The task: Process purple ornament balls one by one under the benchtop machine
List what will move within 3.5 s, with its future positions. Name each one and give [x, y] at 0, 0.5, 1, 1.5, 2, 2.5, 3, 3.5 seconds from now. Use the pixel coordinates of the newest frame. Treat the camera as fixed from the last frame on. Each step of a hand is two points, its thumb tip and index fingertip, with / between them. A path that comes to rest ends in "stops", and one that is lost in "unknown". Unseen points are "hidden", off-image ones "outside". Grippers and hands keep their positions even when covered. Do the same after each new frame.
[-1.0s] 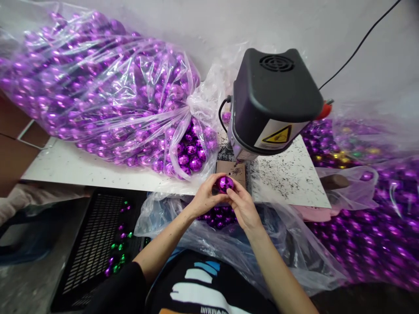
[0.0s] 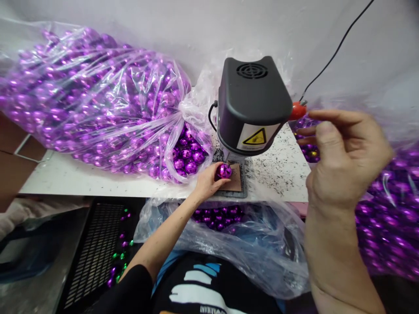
shiny purple ornament ball: [225, 172] [227, 173] [228, 173] [228, 172] [228, 173] [228, 174] [229, 195] hidden
machine lever with red knob: [298, 111] [298, 111] [302, 110] [296, 167] [282, 182] [266, 182] [308, 113] [306, 111]
left hand: [230, 180]/[224, 164] [231, 179]/[226, 164] [234, 177]/[228, 166] [232, 177]/[227, 167] [232, 176]/[229, 168] [233, 177]/[229, 169] [233, 204]/[231, 183] [200, 171]/[195, 158]
right hand: [320, 124]/[319, 109] [331, 101]/[335, 77] [281, 95]/[287, 115] [281, 157]/[280, 160] [268, 169]/[264, 170] [257, 175]/[254, 175] [292, 96]/[284, 110] [286, 93]/[283, 110]

